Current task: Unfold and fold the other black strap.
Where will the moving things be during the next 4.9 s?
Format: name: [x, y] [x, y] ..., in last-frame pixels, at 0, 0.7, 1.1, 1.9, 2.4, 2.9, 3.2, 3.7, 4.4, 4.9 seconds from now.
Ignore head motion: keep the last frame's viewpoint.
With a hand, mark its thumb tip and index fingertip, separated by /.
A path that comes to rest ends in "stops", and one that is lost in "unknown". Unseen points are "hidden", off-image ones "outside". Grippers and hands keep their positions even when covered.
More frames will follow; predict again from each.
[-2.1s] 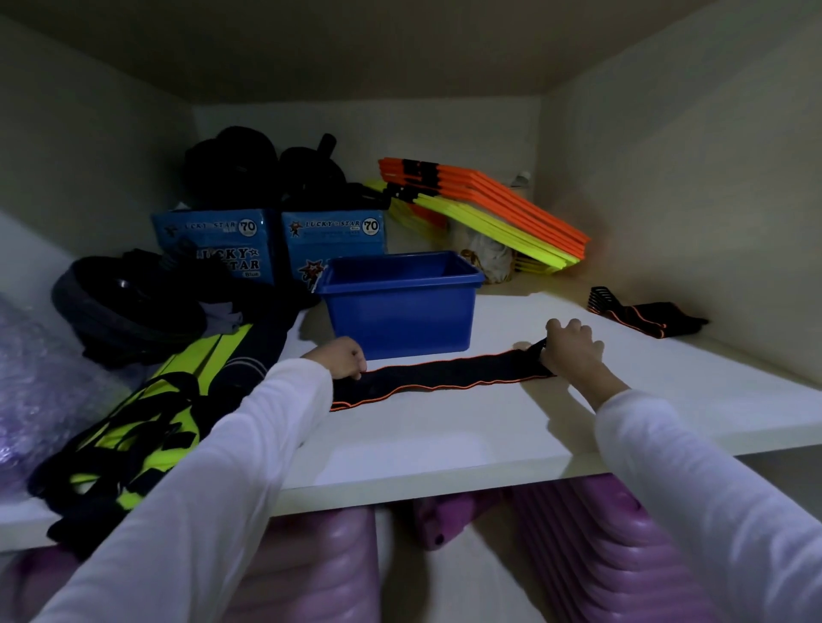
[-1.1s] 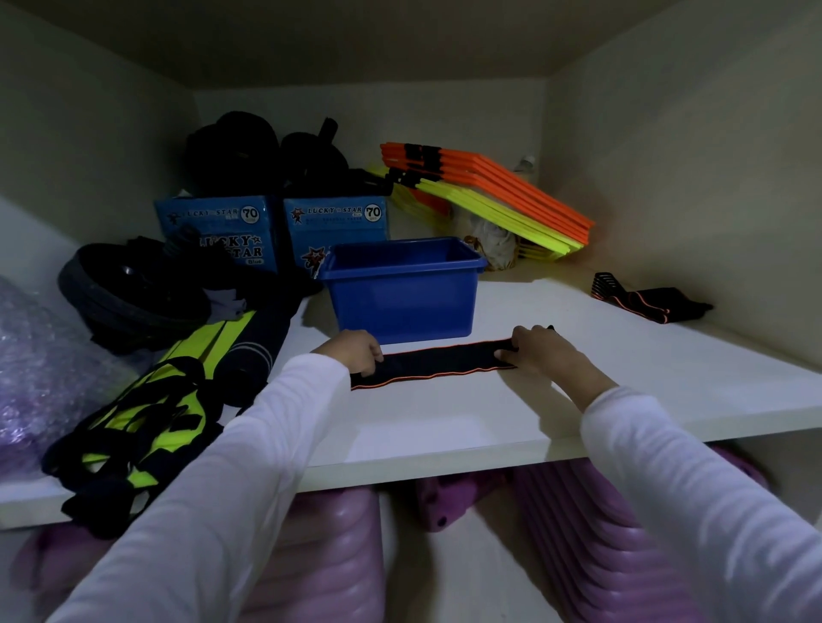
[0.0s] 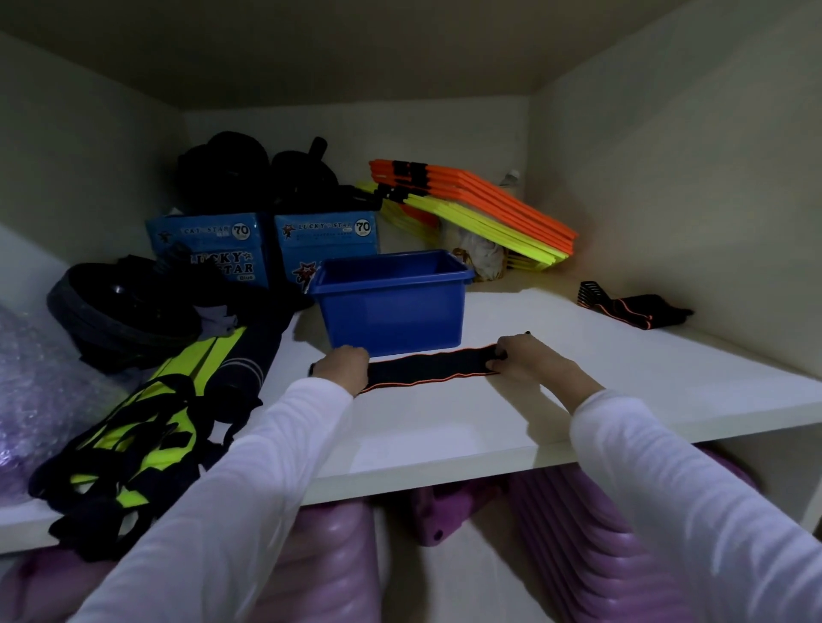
black strap with orange edges: [633, 308] [633, 308] [633, 308] [633, 308] [632, 312] [650, 333] [658, 337] [642, 295] [494, 355] [431, 404]
left hand: [355, 369]/[361, 365] [557, 321]/[556, 321] [610, 349]/[589, 332] [609, 348]/[575, 339] [611, 348]/[589, 334] [614, 346]/[590, 332] [608, 348]/[587, 332] [591, 255]/[625, 288] [462, 330]/[474, 333] [398, 395]/[415, 380]
right hand: [492, 356]/[503, 356] [674, 352]/[671, 355] [692, 343]/[694, 341] [646, 334]/[647, 314] [647, 335]/[650, 339] [665, 342]/[681, 334] [681, 336]/[683, 332] [660, 278]/[656, 274] [495, 336]/[469, 335] [424, 383]/[428, 379]

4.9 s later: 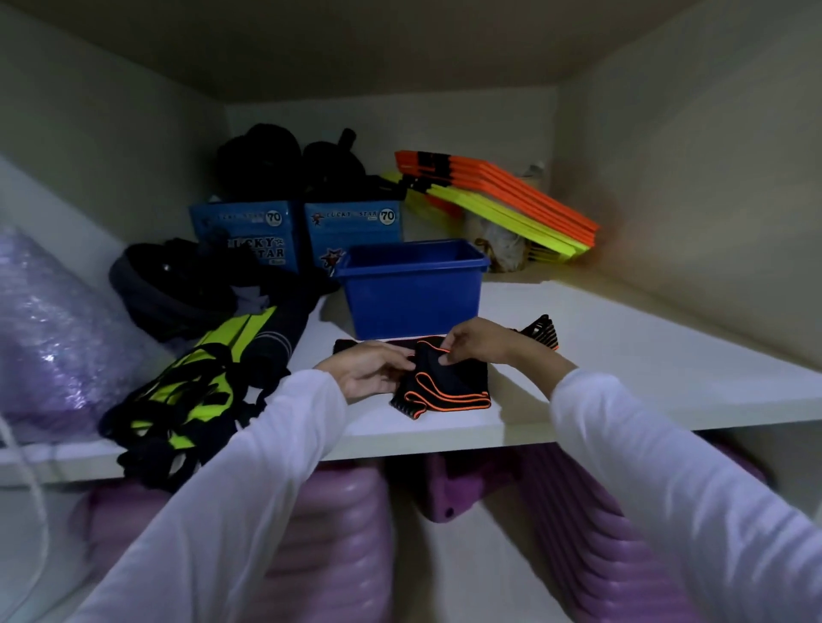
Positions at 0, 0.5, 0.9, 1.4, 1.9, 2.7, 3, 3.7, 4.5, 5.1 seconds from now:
black strap with orange edges: [443, 382] [450, 378] [448, 379] [449, 387] [444, 384] [464, 347] [467, 345] [508, 325] [472, 287] [450, 386]
left hand: [413, 372]/[430, 358] [416, 373]/[435, 355] [413, 377]/[429, 365] [360, 387]/[356, 377] [360, 392]/[338, 380] [491, 248]/[497, 233] [496, 268]/[499, 266] [497, 184]/[501, 178] [340, 247]/[342, 252] [320, 385]/[316, 378]
right hand: [438, 362]/[442, 358] [451, 348]/[491, 364] [473, 359]/[495, 356] [543, 364]/[566, 354] [562, 364]/[566, 362] [505, 280]/[524, 257] [505, 280]/[537, 254] [503, 315]/[500, 307] [571, 305]/[590, 302] [567, 357]/[581, 344]

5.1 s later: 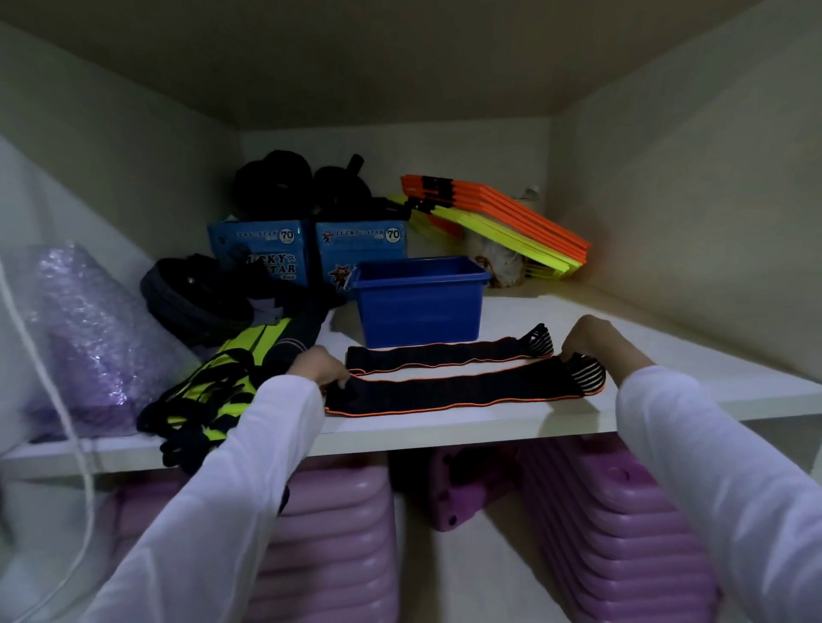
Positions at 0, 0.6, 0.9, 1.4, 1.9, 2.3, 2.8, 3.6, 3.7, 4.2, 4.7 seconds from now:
black strap with orange edges: [450, 353] [450, 353] [450, 353] [450, 353] [450, 353] [450, 353] [450, 353] [539, 332] [548, 331] [546, 329] [537, 328]
black strap with orange edges: [456, 388] [456, 389] [453, 369] [442, 339] [445, 349] [440, 353] [444, 353] [535, 340] [544, 339] [555, 337] [550, 336]
left hand: [337, 387]/[333, 380] [338, 390]/[332, 386] [337, 369]/[328, 358] [345, 346]/[330, 335] [351, 351]/[334, 338] [349, 354]/[332, 341] [346, 351]/[342, 347] [491, 360]/[471, 360] [509, 359]/[488, 361] [532, 358]/[509, 362] [532, 356]/[508, 367]
right hand: [563, 361]/[576, 350] [556, 372]/[570, 359] [557, 346]/[565, 338] [538, 307]/[543, 312] [534, 312]/[535, 312] [531, 329]/[534, 322] [493, 320]/[491, 305] [557, 332]/[560, 345] [553, 337]/[555, 350] [550, 377]/[554, 365] [564, 370]/[560, 364]

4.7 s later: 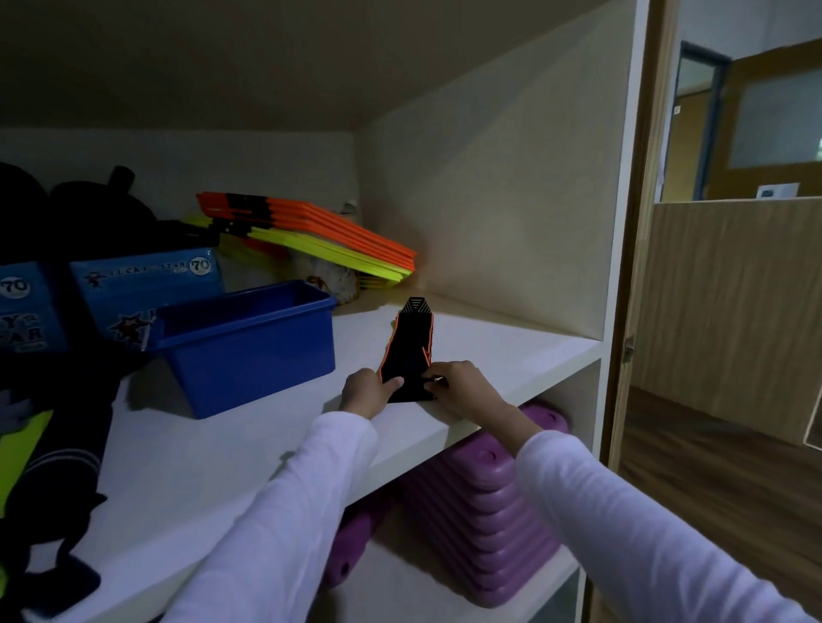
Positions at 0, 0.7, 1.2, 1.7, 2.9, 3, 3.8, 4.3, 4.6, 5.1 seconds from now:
black strap with orange edges: [410, 353] [413, 356] [418, 354] [424, 356] [417, 356] [419, 356] [417, 369] [416, 362] stops
left hand: [398, 375]/[375, 392] [416, 412]/[412, 387] [410, 381]/[412, 384] [408, 364]/[397, 384] [417, 372]/[413, 381] [423, 377]/[417, 381] [403, 378]/[396, 379] [402, 371]/[394, 383] [400, 373]/[380, 361] [422, 390]/[403, 355]
right hand: [431, 381]/[424, 375] [432, 399]/[423, 385] [436, 376]/[432, 365] [438, 364]/[451, 378] [426, 386]/[427, 375] [427, 398]/[427, 374] [428, 366]/[444, 384] [426, 364]/[450, 377] [423, 364]/[435, 350] [423, 389]/[424, 361]

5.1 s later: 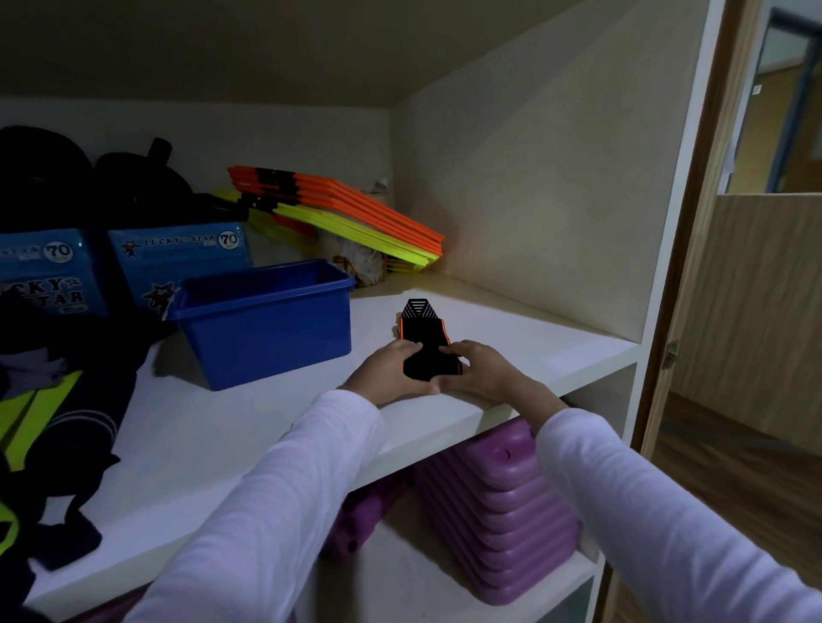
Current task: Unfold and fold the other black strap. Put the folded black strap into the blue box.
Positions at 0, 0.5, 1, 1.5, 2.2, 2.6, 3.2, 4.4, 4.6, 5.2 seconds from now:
black strap with orange edges: [426, 348] [428, 354] [428, 358] [425, 362] [426, 358] [425, 353] [427, 358] [345, 291] [299, 270] [274, 279]
black strap with orange edges: [426, 346] [428, 352] [428, 356] [424, 361] [426, 357] [425, 352] [427, 358] [345, 291] [299, 270] [274, 279]
left hand: [435, 381]/[419, 343] [421, 353]/[417, 348] [416, 344]/[411, 365] [410, 343]/[398, 364] [432, 379]/[418, 349] [420, 354]/[408, 343] [420, 340]/[410, 364] [332, 258]/[319, 260] [284, 239]/[274, 240] [182, 268]/[189, 281]
right hand: [437, 380]/[441, 351] [442, 351]/[457, 367] [439, 340]/[471, 359] [433, 338]/[465, 362] [432, 382]/[430, 345] [429, 346]/[436, 344] [432, 335]/[451, 361] [350, 259]/[344, 260] [299, 242]/[294, 244] [267, 264]/[287, 252]

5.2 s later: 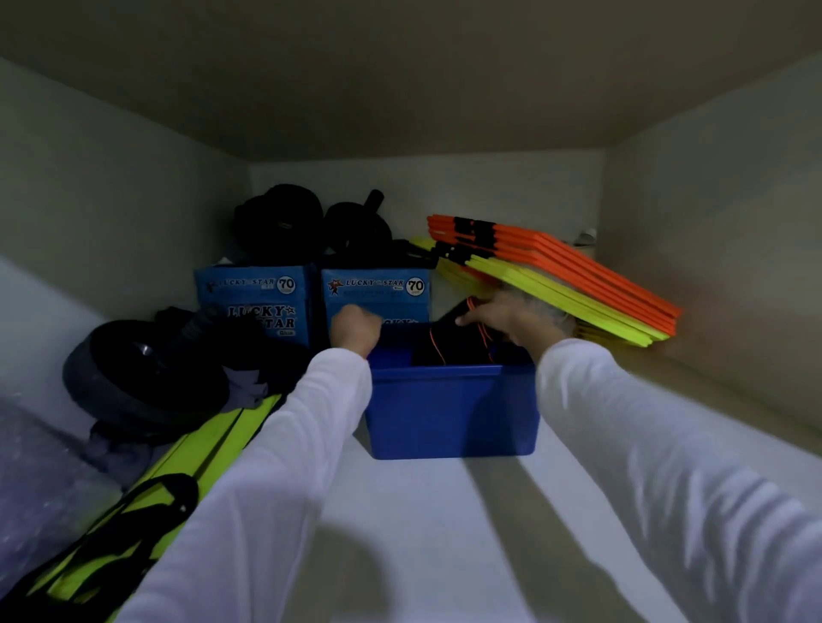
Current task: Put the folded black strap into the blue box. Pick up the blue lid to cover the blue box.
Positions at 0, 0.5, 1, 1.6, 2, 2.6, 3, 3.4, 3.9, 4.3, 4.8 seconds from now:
left hand: [371, 320]/[375, 334] [359, 333]/[354, 334] [359, 337]/[356, 339] [363, 320]/[367, 329] [454, 212]/[466, 217] unknown
right hand: [452, 325]/[474, 311] [475, 373]/[482, 382] [489, 362]/[493, 356] [490, 349]/[496, 361] [587, 225]/[572, 249] outside outside outside unknown

